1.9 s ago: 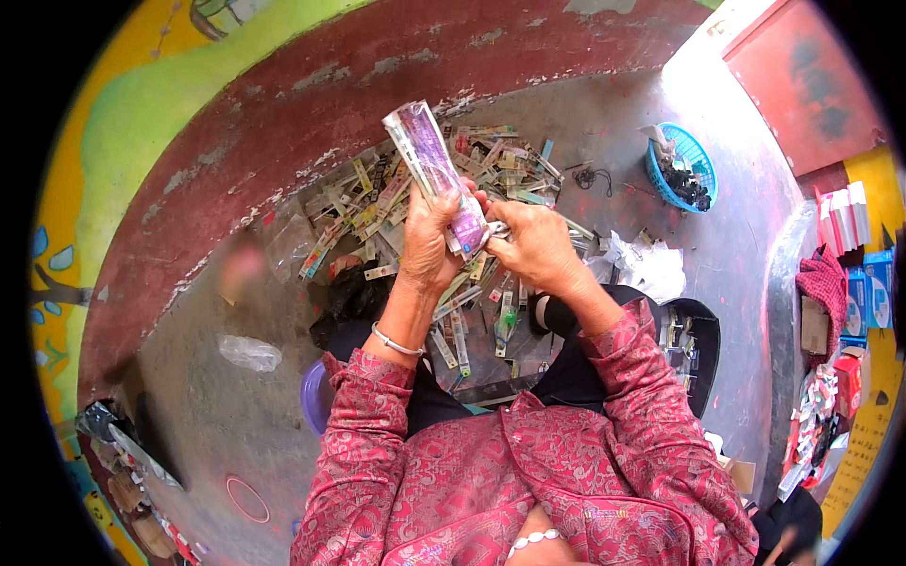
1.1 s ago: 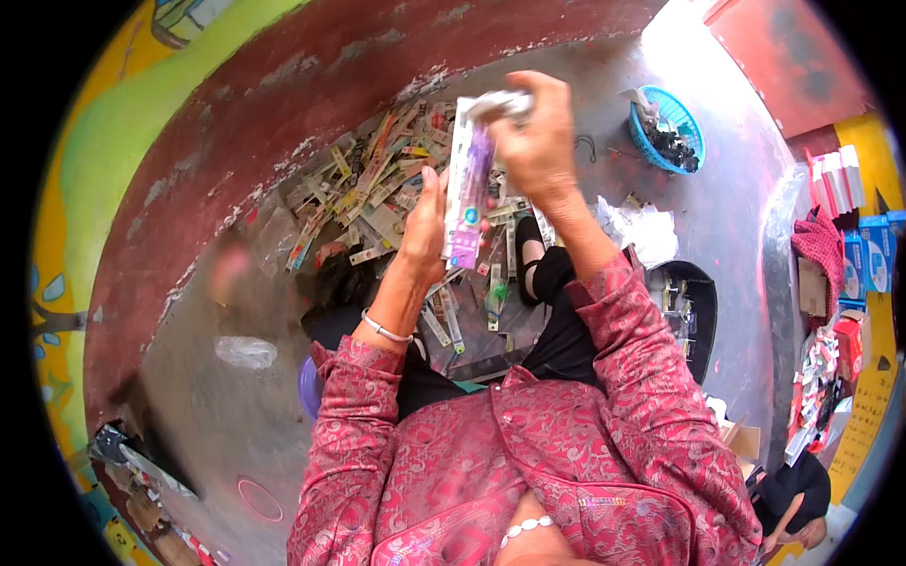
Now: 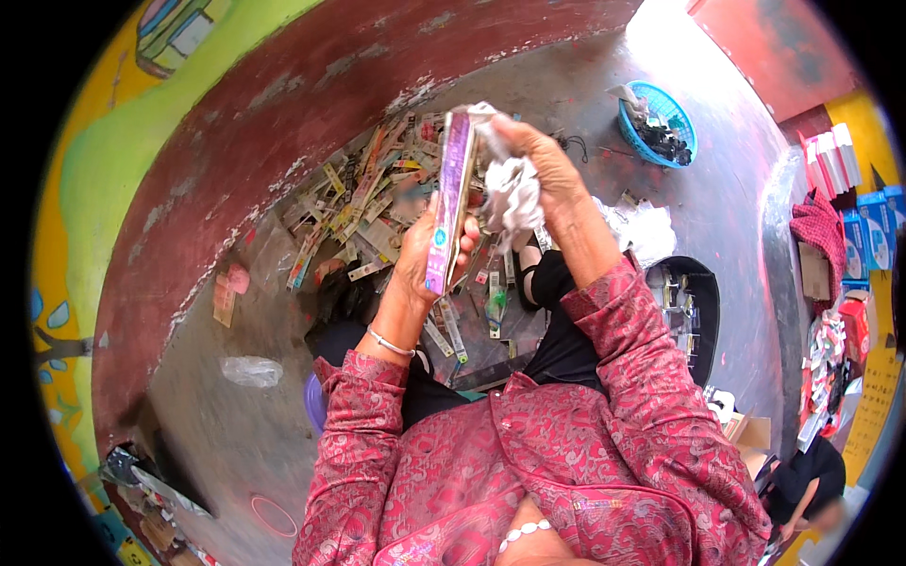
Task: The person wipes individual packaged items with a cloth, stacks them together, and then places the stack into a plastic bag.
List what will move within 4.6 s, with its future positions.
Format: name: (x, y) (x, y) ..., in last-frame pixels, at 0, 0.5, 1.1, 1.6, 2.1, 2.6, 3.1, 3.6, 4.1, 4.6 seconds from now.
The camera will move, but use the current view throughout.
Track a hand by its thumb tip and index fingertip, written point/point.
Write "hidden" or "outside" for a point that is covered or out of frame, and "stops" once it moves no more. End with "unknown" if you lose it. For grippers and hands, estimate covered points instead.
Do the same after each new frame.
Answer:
stack of long narrow plastic packets: (453, 202) (469, 212) (464, 233) (456, 195) (453, 228) (434, 188) (421, 181) (462, 197) (449, 194) (461, 203)
white wiping cloth: (510, 187) (513, 187) (445, 146) (528, 156) (424, 194) (457, 135) (491, 180) (503, 200) (533, 137) (528, 112)
left hand: (429, 191)/(472, 199) (472, 225)/(486, 201) (475, 231)/(479, 204) (438, 208)/(467, 192) (458, 222)/(456, 188) (413, 181)/(441, 172) (396, 179)/(430, 168) (423, 194)/(447, 174) (463, 225)/(446, 172) (456, 227)/(467, 189)
right hand: (500, 120)/(484, 125) (487, 133)/(476, 130) (456, 156)/(440, 140) (543, 99)/(538, 93) (441, 178)/(435, 157) (482, 118)/(481, 115) (495, 125)/(500, 149) (467, 141)/(464, 149) (548, 86)/(545, 99) (553, 75)/(561, 85)

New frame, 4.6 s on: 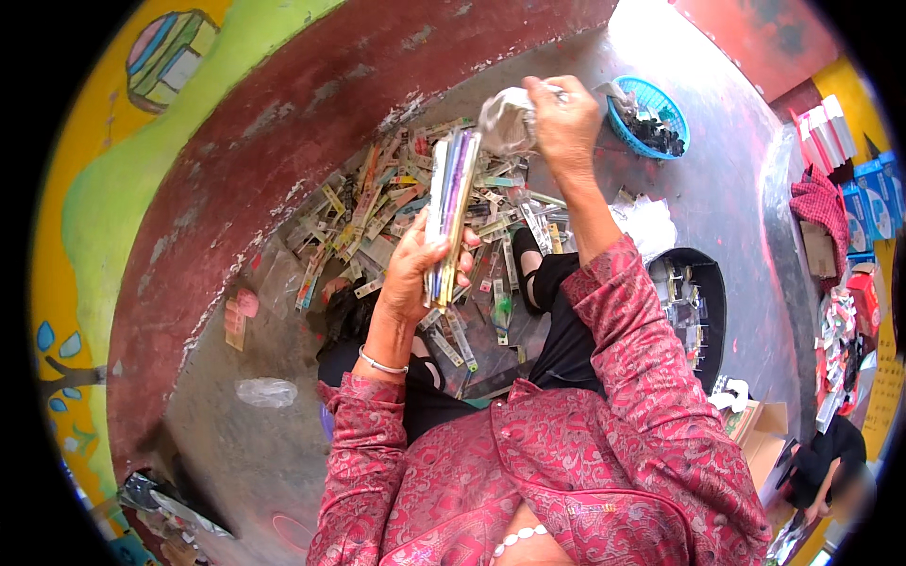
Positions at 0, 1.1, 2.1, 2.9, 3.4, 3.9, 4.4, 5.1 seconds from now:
stack of long narrow plastic packets: (450, 215) (446, 210) (451, 237) (404, 245) (386, 237) (397, 244) (396, 226) (454, 251)
white wiping cloth: (510, 119) (498, 213) (478, 136) (487, 279) (394, 205) (481, 288) (486, 269) (502, 163)
left hand: (447, 239)/(456, 201) (443, 235)/(455, 205) (456, 235)/(463, 228) (370, 196)/(384, 186) (349, 196)/(363, 192) (343, 196)/(381, 181) (395, 209)/(391, 188) (471, 256)/(471, 224)
right hand: (529, 80)/(539, 89) (448, 164)/(446, 168) (474, 92)/(491, 98) (440, 276)/(446, 264) (406, 241)/(421, 232) (422, 284)/(435, 281) (430, 248)/(447, 253) (509, 83)/(515, 84)

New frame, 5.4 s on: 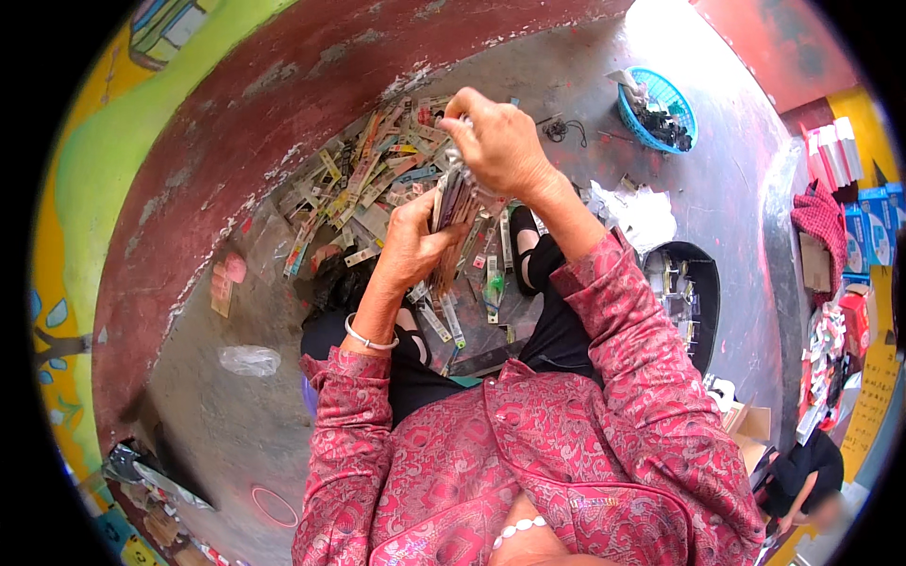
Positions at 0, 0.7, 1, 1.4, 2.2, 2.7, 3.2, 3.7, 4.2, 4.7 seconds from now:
stack of long narrow plastic packets: (450, 212) (404, 195) (411, 207) (444, 237) (389, 191) (392, 186) (361, 183) (358, 168) (366, 159) (368, 171)
white wiping cloth: (470, 177) (485, 234) (495, 238) (487, 243) (472, 253) (477, 240) (481, 229) (468, 214) (460, 209) (483, 152)
left hand: (460, 230)/(461, 204) (378, 175)/(390, 137) (404, 170)/(408, 153) (456, 210)/(458, 170) (376, 166)/(390, 144) (385, 162)/(395, 153) (323, 163)/(338, 153) (356, 166)/(356, 139) (339, 167)/(361, 149) (363, 163)/(365, 152)
right hand: (447, 127)/(456, 121) (422, 213)/(435, 220) (422, 204)/(447, 197) (418, 132)/(433, 128) (414, 226)/(427, 226) (396, 196)/(405, 184) (416, 187)/(419, 179) (432, 140)/(426, 166) (434, 141)/(423, 158) (484, 82)/(476, 103)

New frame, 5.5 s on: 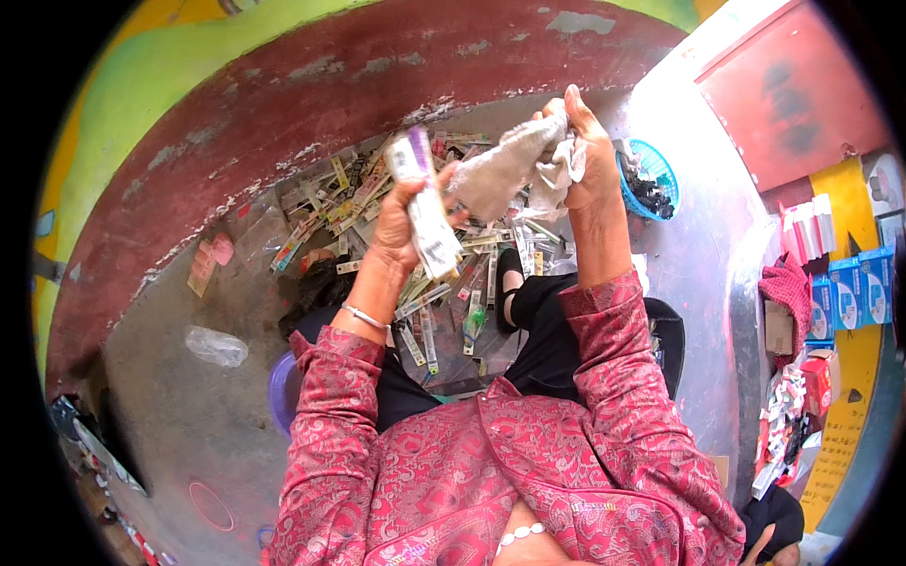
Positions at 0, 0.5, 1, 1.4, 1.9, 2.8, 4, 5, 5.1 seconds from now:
stack of long narrow plastic packets: (423, 205) (373, 191) (424, 183) (410, 187) (398, 182) (458, 197) (457, 214) stops
white wiping cloth: (518, 167) (463, 158) (472, 182) (528, 137) (503, 185) (506, 162) (510, 143) (490, 156) (490, 156)
left hand: (423, 177)/(446, 167) (350, 165)/(369, 152) (408, 184)/(428, 177) (404, 159)/(429, 160) (407, 157)/(416, 163) (466, 206)/(475, 207) (471, 216)/(474, 219) (470, 197)/(475, 195) (470, 198)/(474, 194)
right hand: (573, 89)/(558, 112) (529, 166)/(479, 116) (469, 157)/(452, 137) (521, 119)/(518, 119) (496, 173)/(485, 178) (500, 131)/(492, 152) (515, 139)/(520, 131) (470, 165)/(473, 168) (470, 165)/(472, 168)

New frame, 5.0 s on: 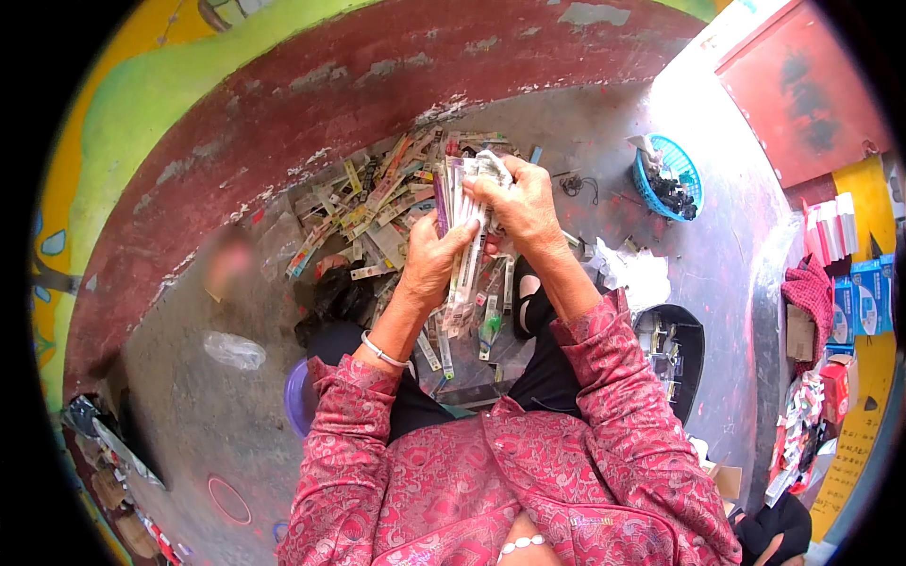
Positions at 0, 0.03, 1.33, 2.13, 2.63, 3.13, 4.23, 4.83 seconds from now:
stack of long narrow plastic packets: (463, 229) (462, 230) (454, 281) (461, 250) (456, 253) (455, 264) (440, 219) (448, 225)
white wiping cloth: (494, 170) (493, 171) (443, 198) (504, 235) (542, 160) hidden (475, 243) (491, 255)
left hand: (472, 217)/(480, 212) (472, 218)/(478, 211) (467, 227)/(474, 220) (461, 225)/(480, 218) (464, 229)/(483, 218) (471, 236)/(481, 228) (435, 201)/(447, 184) (444, 214)/(450, 196)
right hand: (472, 182)/(477, 183) (472, 182)/(475, 183) (457, 193)/(467, 185) (468, 189)/(467, 194) (524, 148)/(521, 146) (480, 216)/(482, 206) (448, 218)/(473, 208) (461, 211)/(466, 220)

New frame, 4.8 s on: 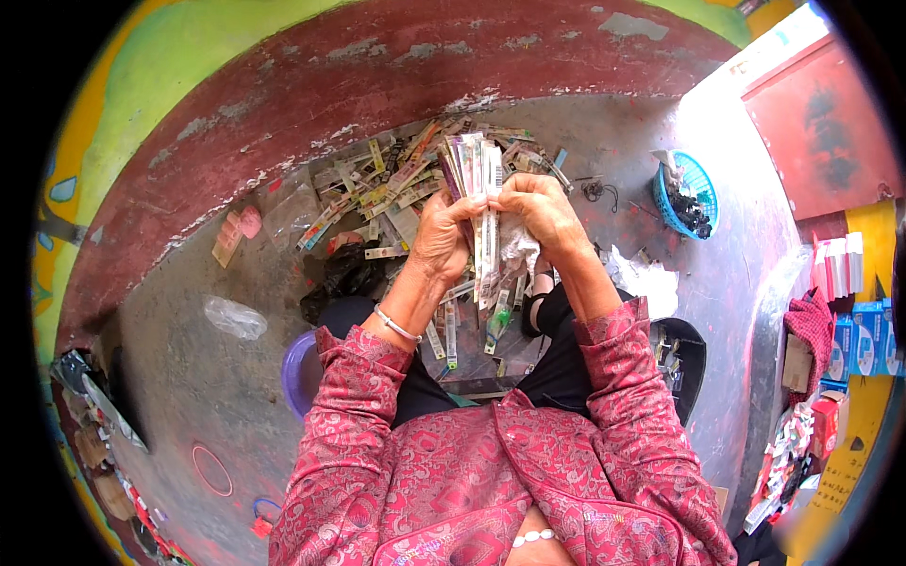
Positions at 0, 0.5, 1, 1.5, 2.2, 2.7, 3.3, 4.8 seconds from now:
stack of long narrow plastic packets: (480, 209) (488, 238) (479, 221) (491, 197) (491, 216) (486, 219) stops
white wiping cloth: (518, 245) (478, 180) (569, 171) (524, 259) (539, 233) (533, 234) (529, 234) (534, 222)
left hand: (479, 197)/(485, 181) (501, 214)/(503, 196) (487, 196)/(489, 177) (471, 168)/(487, 165) (488, 189)/(501, 195) (491, 195)/(503, 196) (504, 209)/(505, 197) (488, 187)/(505, 200)
right hand: (493, 198)/(498, 208) (499, 170)/(510, 167) (570, 138)/(571, 155) (490, 218)/(507, 214) (509, 178)/(512, 186) (512, 182)/(513, 189) (516, 186)/(517, 188) (530, 167)/(528, 181)

